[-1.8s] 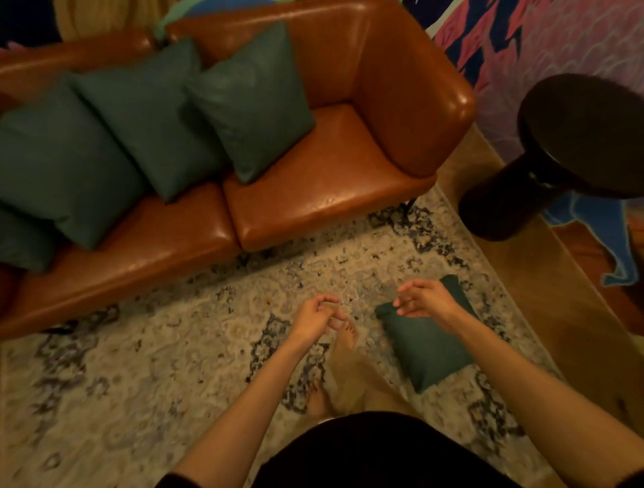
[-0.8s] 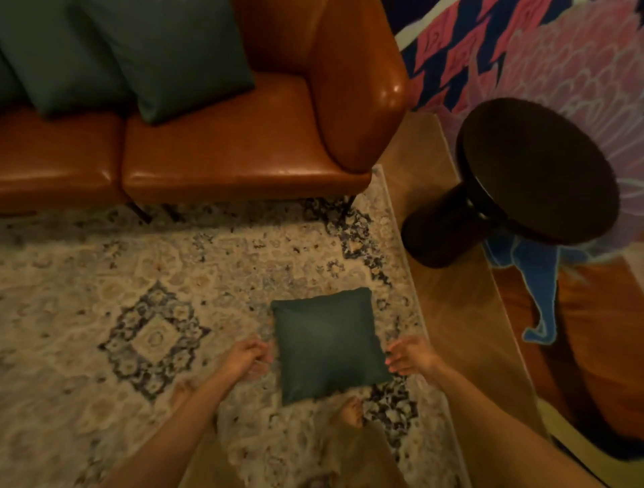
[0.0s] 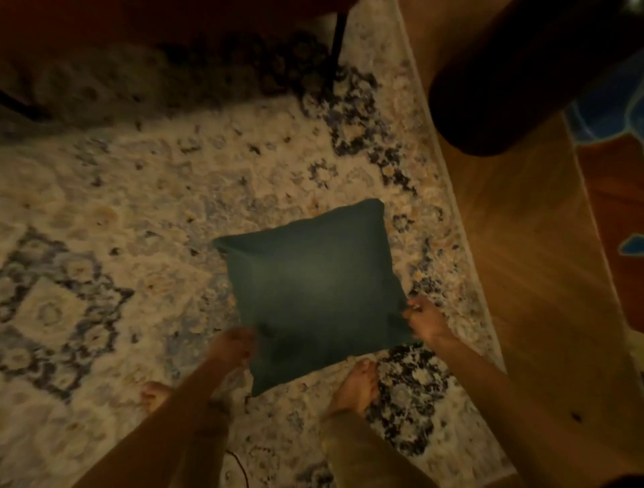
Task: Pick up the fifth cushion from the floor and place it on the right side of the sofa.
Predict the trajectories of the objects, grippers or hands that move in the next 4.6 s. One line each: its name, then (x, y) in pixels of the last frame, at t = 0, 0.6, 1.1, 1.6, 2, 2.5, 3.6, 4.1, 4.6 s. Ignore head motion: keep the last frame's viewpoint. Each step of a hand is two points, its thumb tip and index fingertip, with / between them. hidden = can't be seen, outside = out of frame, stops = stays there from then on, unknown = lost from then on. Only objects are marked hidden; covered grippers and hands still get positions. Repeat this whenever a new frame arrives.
dark green square cushion: (314, 292) (317, 295) (305, 341) outside hidden hidden hidden hidden outside
left hand: (242, 348)/(249, 342) (247, 312)/(247, 324) (123, 327)/(162, 344) unknown
right hand: (403, 316)/(404, 308) (394, 295)/(398, 302) (416, 305)/(426, 295) outside unknown

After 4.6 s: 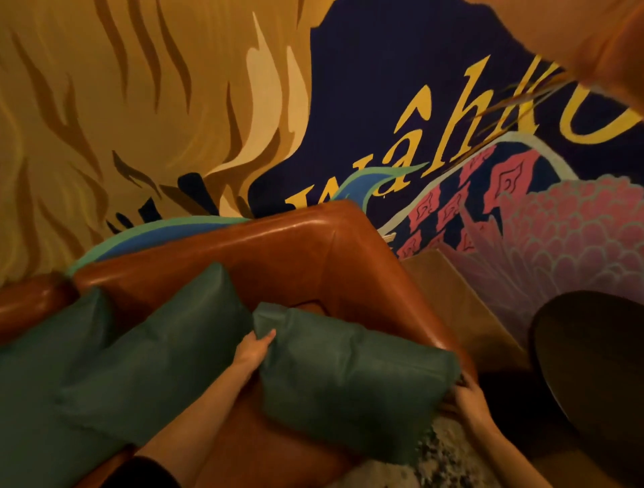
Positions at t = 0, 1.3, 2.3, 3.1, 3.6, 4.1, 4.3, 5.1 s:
dark green square cushion: (352, 380) (335, 329) (303, 309) (317, 307) stops
dark green square cushion: (166, 357) (185, 362) (169, 396) (171, 412) (250, 434) (284, 450) (284, 453) (246, 412)
left hand: (276, 331)/(270, 334) (180, 362)/(164, 323) (166, 387)/(138, 353) (173, 404)/(162, 361) (265, 449)/(277, 394) outside/(206, 418) outside/(207, 427) (158, 418)/(173, 373)
right hand: (440, 378)/(441, 369) (331, 316)/(349, 300) (302, 301)/(306, 269) (272, 328)/(279, 291) (297, 442)/(288, 388) (329, 455)/(314, 409) (330, 469)/(314, 413) (285, 437)/(299, 378)

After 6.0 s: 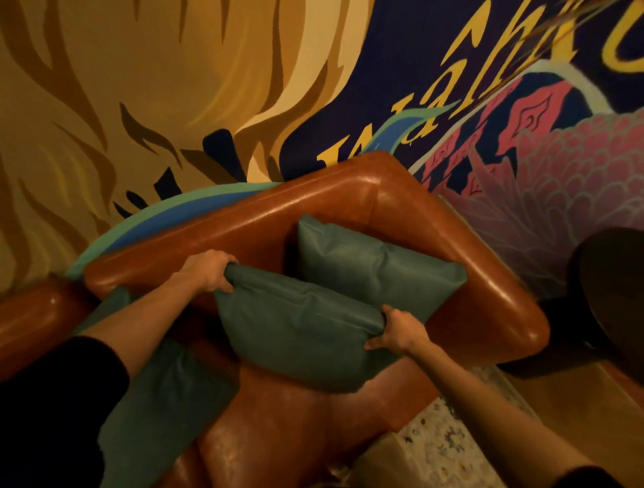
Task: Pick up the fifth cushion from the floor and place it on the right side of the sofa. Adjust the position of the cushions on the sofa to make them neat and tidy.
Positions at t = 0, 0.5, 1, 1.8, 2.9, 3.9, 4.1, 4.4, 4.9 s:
dark green square cushion: (161, 397) (161, 397) (161, 397) (161, 397) (161, 397) (55, 482) outside outside outside
left hand: (235, 289)/(239, 265) (233, 285)/(236, 260) (227, 276)/(232, 268) (253, 447)/(269, 440) outside outside outside outside outside/(1, 482)
right hand: (365, 348)/(378, 315) (364, 346)/(375, 312) (364, 346)/(374, 310) (340, 407)/(335, 419) outside (118, 378)/(134, 350) (131, 380)/(154, 357) (154, 383)/(150, 387) outside/(128, 407)

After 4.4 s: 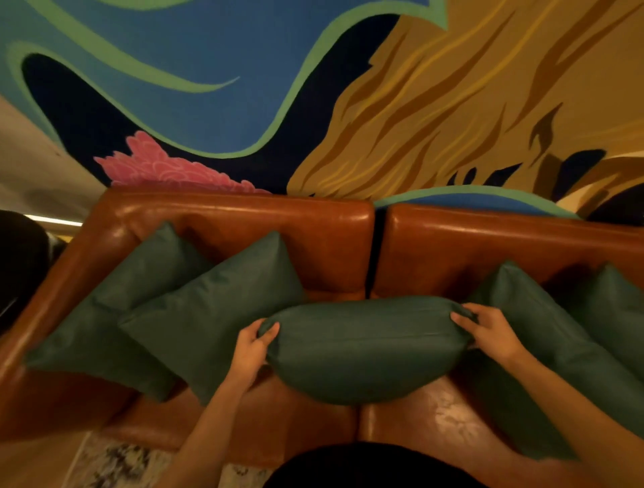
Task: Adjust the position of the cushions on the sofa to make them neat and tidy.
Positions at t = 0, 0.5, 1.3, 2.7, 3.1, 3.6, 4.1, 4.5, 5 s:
dark green square cushion: (364, 347) (369, 353) (374, 341) (385, 288) (395, 283) stops
left hand: (281, 324)/(283, 326) (344, 363)/(335, 305) (326, 331)/(328, 290) (347, 262)/(350, 225) (361, 272)/(368, 265) (342, 317)/(351, 315) (285, 390)/(293, 386) (214, 375)/(221, 370) (160, 312)/(151, 287)
right hand: (453, 315)/(450, 315) (411, 384)/(412, 316) (434, 344)/(439, 314) (446, 270)/(456, 234) (422, 295)/(420, 289) (384, 325)/(400, 342) (355, 361)/(373, 375) (292, 352)/(304, 365) (200, 319)/(203, 315)

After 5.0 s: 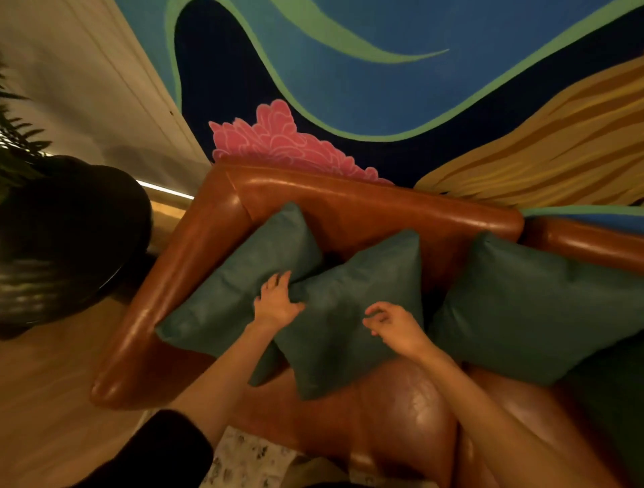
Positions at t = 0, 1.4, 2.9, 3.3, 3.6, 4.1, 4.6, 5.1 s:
dark green square cushion: (352, 312) (373, 341) (377, 296) (377, 291) (384, 298) (372, 290) (366, 286) (366, 286)
dark green square cushion: (236, 292) (236, 292) (263, 282) (267, 291) (277, 279) (281, 269) stops
left hand: (304, 305)/(288, 275) (327, 387)/(307, 333) (281, 250)/(256, 222) (285, 278)/(264, 250) (305, 271)/(296, 237) (302, 251)/(286, 221) (244, 249)/(242, 252) (253, 281)/(236, 246)
right hand: (362, 324)/(364, 319) (444, 278)/(445, 292) (382, 286)/(386, 282) (384, 281)/(382, 267) (392, 292)/(390, 283) (370, 264)/(372, 251) (300, 225)/(306, 223) (328, 249)/(312, 219)

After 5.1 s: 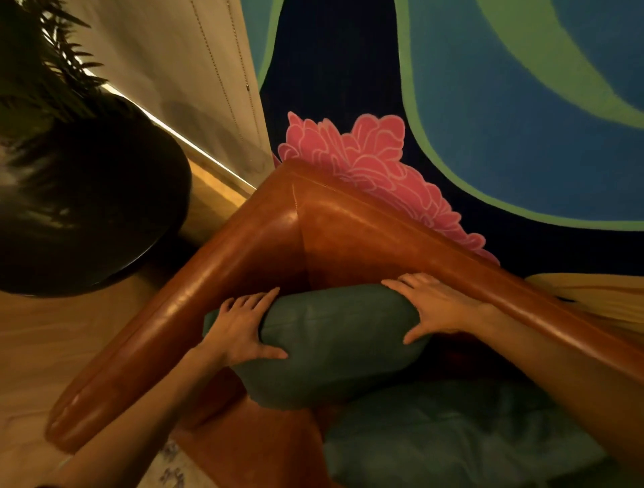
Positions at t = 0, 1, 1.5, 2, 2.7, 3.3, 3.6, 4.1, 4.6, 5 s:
dark green square cushion: (453, 438) (460, 446) (453, 450) (451, 448) (433, 437) (431, 440) (438, 439) (423, 440) stops
dark green square cushion: (327, 342) (319, 334) stops
left hand: (289, 355)/(278, 289) outside/(352, 407) (366, 450)/(351, 416) (422, 475)/(404, 376) (405, 436)/(387, 368) (400, 443)/(379, 369) (398, 439)/(377, 365) (232, 325)/(209, 307) (231, 311)/(209, 298) (243, 329)/(227, 305)
right hand: (400, 342)/(385, 284) (584, 428)/(597, 403) (567, 407)/(561, 384) (489, 473)/(467, 370) (476, 437)/(450, 373) (505, 432)/(473, 361) (507, 427)/(469, 358) (425, 304)/(440, 277) (423, 301)/(438, 273) (422, 317)/(443, 277)

